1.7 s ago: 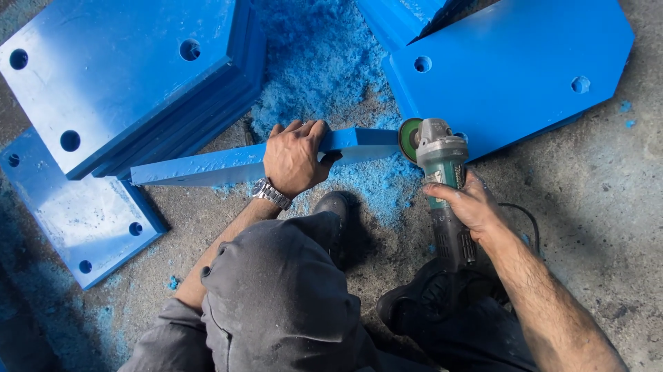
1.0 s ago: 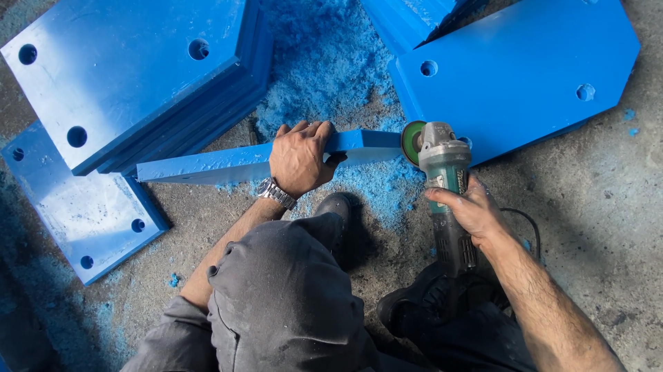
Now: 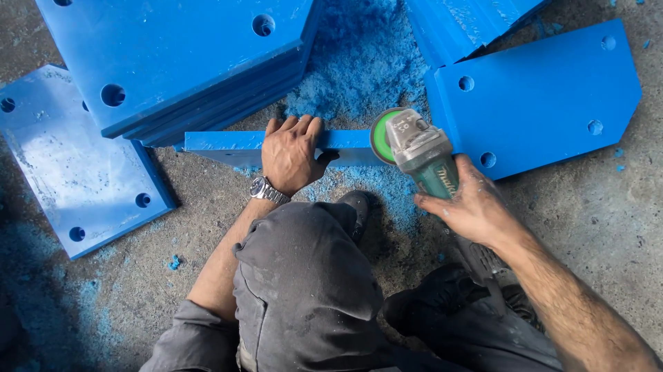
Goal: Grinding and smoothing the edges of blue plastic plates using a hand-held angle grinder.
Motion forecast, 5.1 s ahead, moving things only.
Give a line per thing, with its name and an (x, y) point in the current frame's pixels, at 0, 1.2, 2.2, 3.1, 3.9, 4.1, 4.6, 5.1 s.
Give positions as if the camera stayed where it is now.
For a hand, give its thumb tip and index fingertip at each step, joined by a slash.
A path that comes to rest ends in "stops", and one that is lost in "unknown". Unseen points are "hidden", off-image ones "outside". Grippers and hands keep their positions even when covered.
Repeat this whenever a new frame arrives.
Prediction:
green Makita angle grinder: (437, 181) (449, 169) (402, 160) (334, 151) (380, 156) (288, 156) (265, 160) (249, 155)
blue plastic plate with holes: (300, 148) (291, 146) (312, 153) (316, 153) (317, 148) (334, 148) stops
left hand: (333, 159)/(315, 130) (264, 157)/(232, 135) (202, 140)/(221, 133) (206, 142)/(216, 129) (202, 140)/(214, 127) (209, 141)/(221, 130) (217, 140)/(228, 131) (218, 142)/(228, 129)
right hand: (419, 200)/(449, 157) (430, 196)/(452, 143) (385, 190)/(410, 148) (327, 185)/(350, 134) (370, 186)/(395, 133) (285, 186)/(301, 137) (262, 190)/(282, 142) (251, 184)/(268, 136)

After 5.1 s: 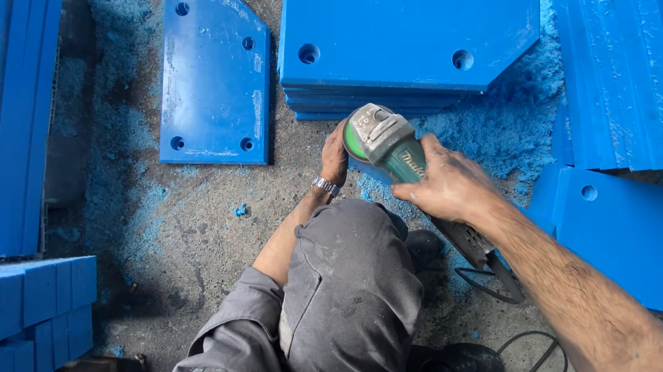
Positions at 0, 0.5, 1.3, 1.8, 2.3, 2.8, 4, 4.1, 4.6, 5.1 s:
green Makita angle grinder: (408, 165) (432, 176) outside outside (611, 299) (584, 271) outside outside outside outside
blue plastic plate with holes: (445, 184) (454, 188) (542, 220) (594, 248) (539, 218) (532, 206) outside outside outside outside
left hand: (344, 125)/(355, 118) (346, 122)/(355, 117) (393, 115)/(385, 116) (532, 212)/(493, 188) (450, 189)/(441, 154) (453, 185)/(448, 155) outside outside outside (581, 310)/(620, 303)
right hand: (401, 194)/(431, 157) (418, 205)/(452, 169) outside outside (582, 309)/(610, 283) (555, 287)/(602, 248) outside outside outside outside

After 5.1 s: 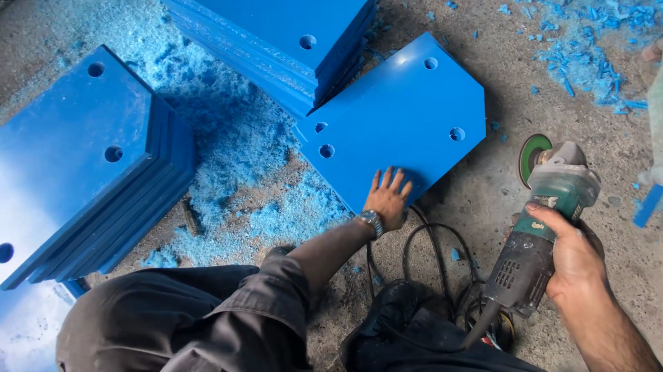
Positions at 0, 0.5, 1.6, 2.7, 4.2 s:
green Makita angle grinder: (546, 219) (540, 208) (520, 276) (488, 270) (353, 238)
blue plastic plate with holes: (288, 21) (288, 21) (278, 56) (214, 181) (154, 238)
left hand: (397, 208)/(409, 179) (380, 198)/(379, 174) (358, 138)/(356, 113) (235, 164)/(219, 142) (204, 224)/(202, 210)
right hand: (532, 209)/(527, 211) (547, 201)/(519, 194) (536, 298)/(511, 295) (483, 279)/(467, 271) (343, 261)/(345, 238)

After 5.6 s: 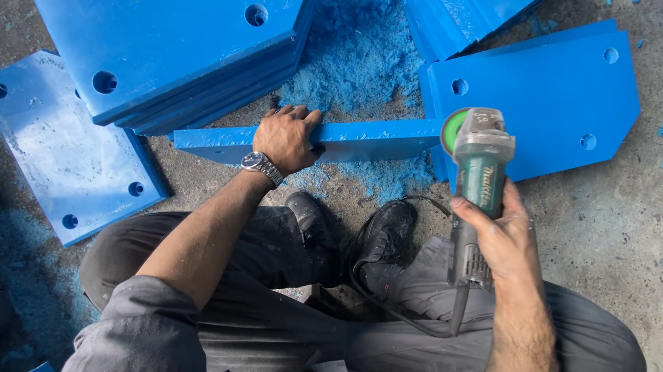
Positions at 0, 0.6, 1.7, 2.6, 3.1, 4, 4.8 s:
green Makita angle grinder: (479, 191) (466, 190) (454, 193) (483, 194) (486, 199) (438, 192) (456, 187)
right hand: (456, 203)/(478, 171) (441, 204)/(468, 166) (437, 210)/(466, 170) (469, 205)/(484, 173) (466, 213)/(482, 179) (421, 210)/(440, 169) (426, 204)/(449, 165)

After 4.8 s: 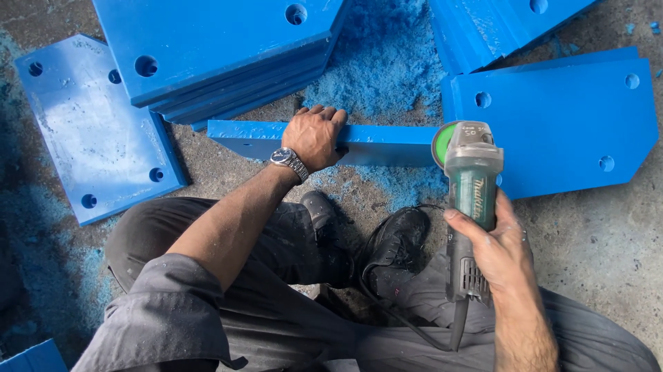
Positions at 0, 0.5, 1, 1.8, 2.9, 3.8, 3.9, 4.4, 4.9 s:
green Makita angle grinder: (472, 202) (451, 188) (394, 194) (338, 182) (399, 198) (321, 187) (298, 183) (274, 185) (255, 181)
left hand: (340, 152)/(333, 122) (289, 145)/(280, 122) (237, 153)/(232, 128) (235, 155)/(222, 132) (239, 155)/(227, 129) (240, 158)/(230, 131) stops
right hand: (442, 216)/(466, 179) (425, 204)/(443, 167) (375, 220)/(391, 175) (324, 209)/(342, 161) (380, 222)/(396, 177) (306, 212)/(319, 162) (288, 211)/(301, 159) (261, 213)/(275, 159) (240, 209)/(254, 157)

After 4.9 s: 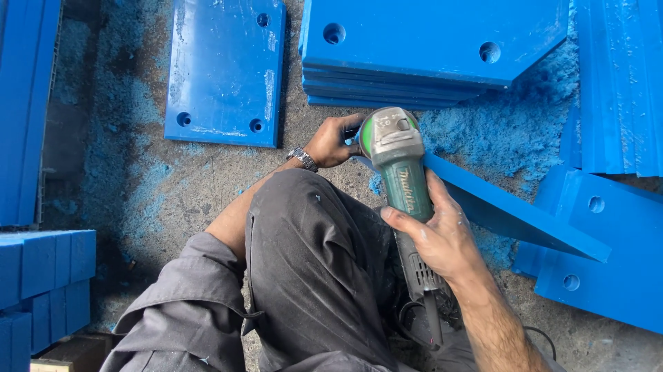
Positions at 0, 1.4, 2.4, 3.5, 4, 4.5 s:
green Makita angle grinder: (405, 191) (621, 329) outside outside outside outside
blue plastic plate with holes: (477, 198) (515, 160) (595, 215) (563, 188) (558, 185) (553, 184)
left hand: (369, 155)/(370, 126) (454, 127)/(451, 81) (566, 209)/(564, 155) (533, 184)/(525, 136) (529, 181)/(521, 134) (530, 179)/(523, 129)
right hand: (385, 212)/(408, 166) (616, 332)/(617, 314) outside outside outside (637, 323)/(655, 258)

